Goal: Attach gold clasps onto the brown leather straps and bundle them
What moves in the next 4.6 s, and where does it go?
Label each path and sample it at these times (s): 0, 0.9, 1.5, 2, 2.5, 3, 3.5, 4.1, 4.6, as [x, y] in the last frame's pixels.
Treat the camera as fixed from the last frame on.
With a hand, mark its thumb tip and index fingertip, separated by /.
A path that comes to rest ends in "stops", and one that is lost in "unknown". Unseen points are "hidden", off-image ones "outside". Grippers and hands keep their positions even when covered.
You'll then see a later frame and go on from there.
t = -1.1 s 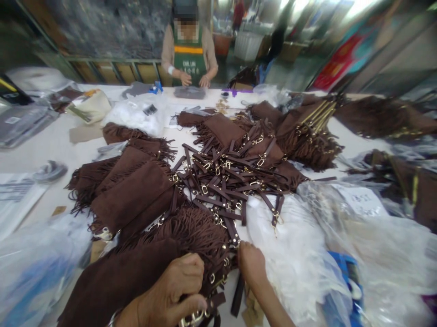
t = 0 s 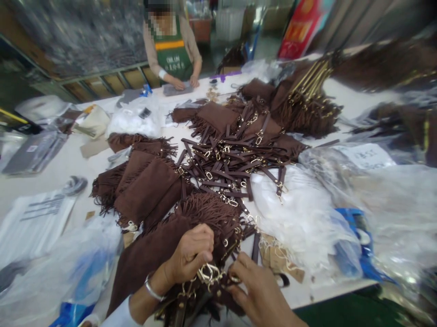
bundle of brown straps with gold clasps: [199, 291] [204, 294] [206, 292] [198, 283] [203, 288] [198, 291] [209, 295] [207, 282] [203, 283]
brown strap with gold clasp: [236, 276] [249, 287] [250, 281] [229, 304] [253, 271] [258, 273] [240, 294] [244, 244] [236, 255]
left hand: [212, 257]/[205, 263] [217, 268]/[207, 267] [219, 274]/[220, 267] [209, 252]/[208, 266] [215, 258]/[218, 256] [206, 256]/[207, 263] [179, 244]/[190, 244] [218, 252]/[210, 261] [213, 247]/[208, 256]
right hand: [235, 289]/[230, 284] [225, 288]/[230, 298] [225, 287]/[228, 295] [209, 309]/[208, 312] [238, 268]/[236, 275] [250, 264]/[244, 269] [216, 304]/[222, 309] [227, 240]/[229, 252] [220, 260]/[222, 262]

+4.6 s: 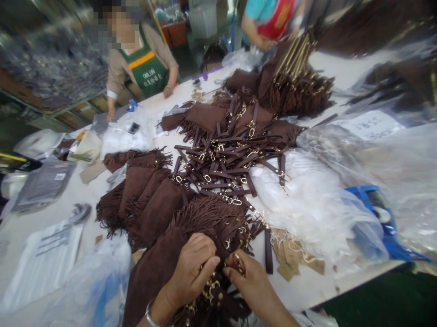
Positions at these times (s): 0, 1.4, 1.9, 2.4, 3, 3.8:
bundle of brown straps with gold clasps: [208, 302] [203, 290] [203, 286] [203, 284] [196, 294] [209, 282]
brown strap with gold clasp: [238, 266] [243, 249] [242, 242] [239, 242] [221, 285] hidden
left hand: [215, 259]/[212, 270] [213, 242]/[218, 247] [214, 237]/[218, 243] [214, 235]/[215, 243] [215, 247]/[218, 253] [210, 253]/[212, 259]
right hand: [228, 269]/[230, 270] [234, 249]/[229, 252] [229, 246]/[222, 243] [226, 245]/[220, 240] [216, 291]/[212, 295] [229, 249]/[225, 252]

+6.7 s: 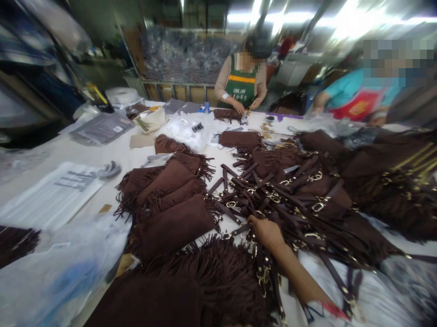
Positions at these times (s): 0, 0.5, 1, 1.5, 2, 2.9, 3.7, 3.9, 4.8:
brown strap with gold clasp: [242, 227] [235, 231] [268, 265] outside outside outside outside outside outside
right hand: [252, 224]/[250, 223] [235, 236]/[230, 235] [266, 262]/[261, 260] outside outside outside outside outside outside

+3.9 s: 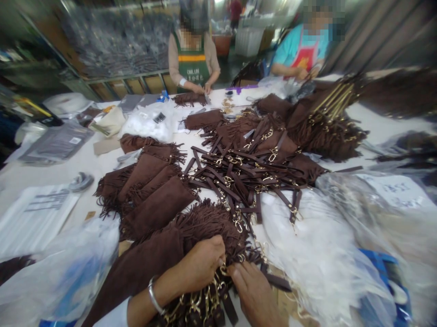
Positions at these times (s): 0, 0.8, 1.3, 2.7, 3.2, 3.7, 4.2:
bundle of brown straps with gold clasps: [203, 302] [209, 305] [215, 296] [218, 279] [216, 274] [223, 263] [222, 260]
brown strap with gold clasp: [263, 277] [237, 286] [231, 288] hidden hidden hidden hidden
brown strap with gold clasp: hidden hidden hidden hidden hidden [241, 215] [250, 204]
left hand: [221, 257]/[223, 265] [226, 264]/[226, 274] [221, 264]/[219, 274] [214, 247]/[228, 236] [217, 244]/[225, 242] [218, 237]/[221, 242] [218, 236]/[222, 239]
right hand: [240, 278]/[226, 273] [240, 288]/[231, 282] [232, 282]/[225, 289] [231, 259]/[226, 247] [232, 259]/[227, 250] [243, 229]/[241, 230] [272, 205]/[272, 209]

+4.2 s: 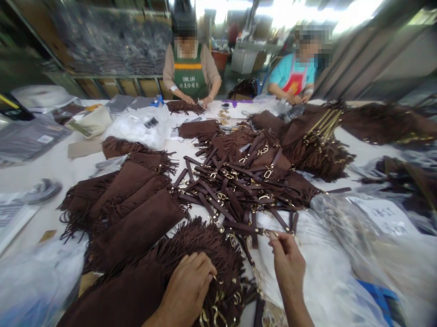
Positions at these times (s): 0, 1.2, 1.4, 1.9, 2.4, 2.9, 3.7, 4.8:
bundle of brown straps with gold clasps: [215, 311] outside outside outside outside outside outside [208, 323]
brown strap with gold clasp: [247, 230] [249, 284] [248, 280] [259, 283] hidden hidden hidden hidden
left hand: [211, 274]/[215, 279] [208, 269]/[213, 275] [208, 269]/[213, 276] [211, 268]/[213, 275] [222, 289]/[215, 301] [216, 279]/[207, 294] [201, 281]/[193, 303] [211, 277]/[223, 275]
right hand: [273, 234]/[271, 237] [229, 279]/[220, 281] [227, 281]/[218, 282] [232, 279]/[220, 271] unknown

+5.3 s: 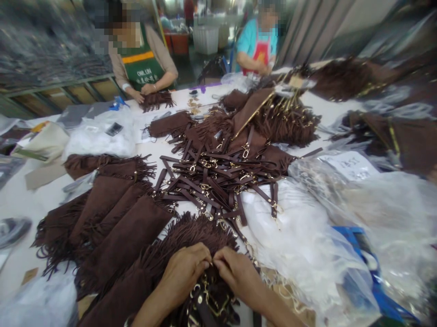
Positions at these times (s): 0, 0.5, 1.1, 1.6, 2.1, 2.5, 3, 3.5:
bundle of brown straps with gold clasps: [208, 304] [205, 300] [204, 288] [205, 285] outside [188, 324] stops
brown strap with gold clasp: hidden [240, 219] [237, 208] [241, 218] [233, 259] [232, 257] [230, 255] [232, 252]
right hand: [221, 257]/[219, 259] [238, 234]/[240, 241] [228, 221]/[228, 223] [225, 224]/[222, 228] [219, 265]/[215, 269] [219, 261]/[214, 264] stops

